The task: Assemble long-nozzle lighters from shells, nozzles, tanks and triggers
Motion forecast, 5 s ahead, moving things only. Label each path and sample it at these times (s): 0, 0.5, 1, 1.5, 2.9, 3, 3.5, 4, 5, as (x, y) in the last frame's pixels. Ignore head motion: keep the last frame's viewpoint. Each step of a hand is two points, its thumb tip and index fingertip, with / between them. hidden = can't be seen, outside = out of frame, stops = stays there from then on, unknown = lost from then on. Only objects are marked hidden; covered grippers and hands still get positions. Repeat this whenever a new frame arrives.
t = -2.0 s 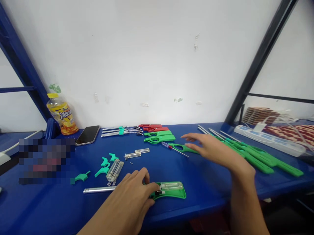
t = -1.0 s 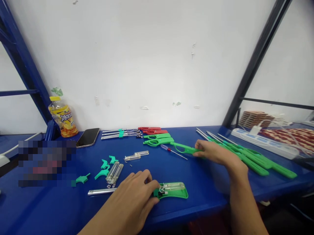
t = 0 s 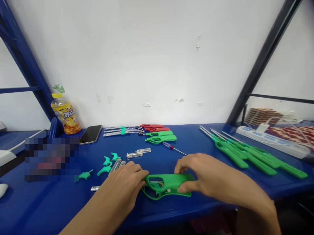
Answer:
green lighter shell cover: (168, 181) (165, 187) (165, 187) (181, 159) (154, 166) (154, 166) (156, 166) (157, 167) (159, 156)
left hand: (140, 179)/(148, 180) (137, 184)/(146, 184) (136, 184)/(146, 186) (143, 180)/(150, 179) (144, 181)/(150, 190) (145, 180)/(150, 190) (144, 181)/(152, 190) (145, 181)/(150, 190) (144, 180)/(148, 189)
right hand: (179, 191)/(177, 179) (176, 197)/(175, 186) (175, 199)/(175, 186) (187, 167)/(185, 168) (162, 172)/(168, 178) (162, 172)/(167, 179) (164, 173)/(169, 180) (166, 174)/(173, 182) (165, 160)/(169, 170)

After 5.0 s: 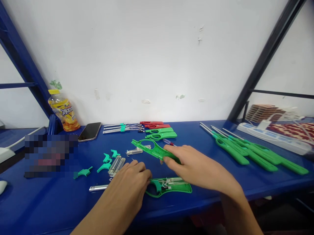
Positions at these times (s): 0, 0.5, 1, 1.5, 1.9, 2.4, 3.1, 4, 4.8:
green lighter shell cover: (159, 153) (166, 159) (167, 177) (165, 184) (165, 184) (165, 185) (165, 185) (167, 183) (174, 158)
green lighter body with metal nozzle: (161, 186) (160, 185) (160, 188) (160, 189) (160, 189) (160, 189) (161, 189) (162, 188) (170, 162)
left hand: (144, 177)/(148, 185) (135, 157)/(141, 150) (135, 173)/(142, 176) (133, 182)/(139, 186) (134, 181)/(139, 186) (134, 182)/(139, 185) (133, 180)/(137, 186) (136, 181)/(140, 185) (136, 161)/(145, 157)
right hand: (165, 157)/(169, 166) (173, 162)/(169, 160) (172, 189)/(175, 178) (175, 198)/(172, 183) (175, 195)/(171, 181) (177, 190)/(172, 181) (178, 188)/(171, 183) (177, 194)/(177, 182) (179, 164)/(176, 163)

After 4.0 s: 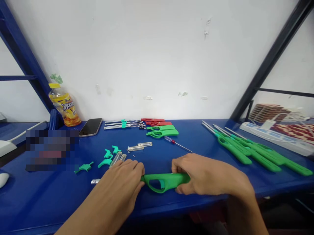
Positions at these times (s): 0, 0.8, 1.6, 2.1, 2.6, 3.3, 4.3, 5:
green lighter shell cover: (168, 180) (176, 155) (176, 152) (177, 157) (183, 160) (169, 156) (185, 132) (187, 133)
green lighter body with metal nozzle: (163, 185) (172, 159) (171, 156) (173, 161) (178, 163) (162, 157) (181, 129) (183, 130)
left hand: (137, 177)/(141, 181) (137, 157)/(147, 153) (134, 155)/(150, 146) (132, 158)/(149, 151) (138, 160)/(156, 150) (124, 152)/(136, 144) (120, 149)/(136, 143) (124, 151)/(143, 146)
right hand: (178, 191)/(178, 179) (182, 162)/(178, 161) (180, 157)/(173, 148) (176, 158)/(174, 160) (179, 156)/(178, 156) (183, 168)/(161, 138) (179, 147)/(176, 133) (180, 147)/(177, 135)

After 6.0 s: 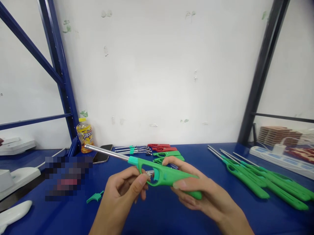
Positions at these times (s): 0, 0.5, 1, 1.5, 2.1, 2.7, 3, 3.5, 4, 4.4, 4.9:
green lighter shell cover: (166, 176) (159, 177) (160, 175) (159, 174) (171, 160) (162, 179) (157, 188) (161, 214) stops
green lighter body with metal nozzle: (161, 175) (155, 176) (156, 174) (155, 173) (168, 158) (158, 176) (154, 184) (157, 211) stops
small screwdriver with purple and red handle: (179, 170) (179, 170) (179, 170) (179, 170) (179, 170) (179, 170) (179, 170) (179, 170) (182, 175) (176, 181) (170, 165)
left hand: (150, 172)/(149, 187) (147, 172)/(143, 190) (145, 173)/(145, 186) (142, 168)/(143, 177) (142, 170)/(140, 163) (143, 181)/(143, 171) (143, 193)/(154, 174) (143, 224)/(157, 206) (136, 189)/(145, 188) (135, 183)/(141, 188) (141, 178)/(145, 183)
right hand: (174, 183)/(162, 166) (159, 187)/(158, 186) (159, 186)/(155, 179) (164, 174)/(163, 196) (178, 156)/(178, 178) (170, 177)/(163, 166) (166, 186)/(159, 168) (190, 174)/(186, 170) (192, 177)/(190, 176) (181, 183)/(177, 182) (176, 167)/(169, 157)

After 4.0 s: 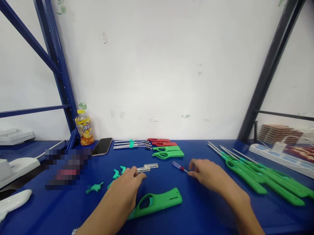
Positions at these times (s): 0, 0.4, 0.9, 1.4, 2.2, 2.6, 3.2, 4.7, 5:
small screwdriver with purple and red handle: (182, 169) (176, 175) (172, 159) (174, 155) (176, 153) (177, 153) (176, 155) (177, 156) (179, 161)
tiny screw: hidden hidden hidden (152, 170) (155, 171) (156, 172) (158, 174) (162, 178) (168, 184)
left hand: (135, 182)/(144, 181) (134, 176)/(139, 180) (140, 172)/(143, 176) (149, 169)/(156, 170) (153, 171)/(158, 170) (154, 171)/(160, 169) (155, 173)/(162, 174) (160, 176)/(164, 168) (165, 183)/(169, 172)
right hand: (190, 172)/(188, 170) (180, 177)/(176, 176) (176, 162)/(169, 151) (175, 152)/(180, 143) (180, 149)/(186, 141) (179, 149)/(185, 141) (177, 151)/(183, 141) (180, 151)/(181, 138) (180, 157)/(178, 150)

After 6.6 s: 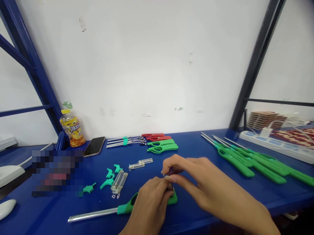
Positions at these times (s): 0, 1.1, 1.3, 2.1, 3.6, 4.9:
small screwdriver with purple and red handle: (168, 174) (175, 174) (178, 175) (174, 175) stops
left hand: (167, 189)/(172, 192) (168, 186)/(177, 183) (169, 187)/(178, 185) (169, 186)/(179, 190) stops
right hand: (170, 174)/(162, 176) (163, 165)/(177, 168) (164, 163)/(180, 175) (166, 157)/(172, 169) (164, 165)/(178, 168) (167, 164)/(170, 166)

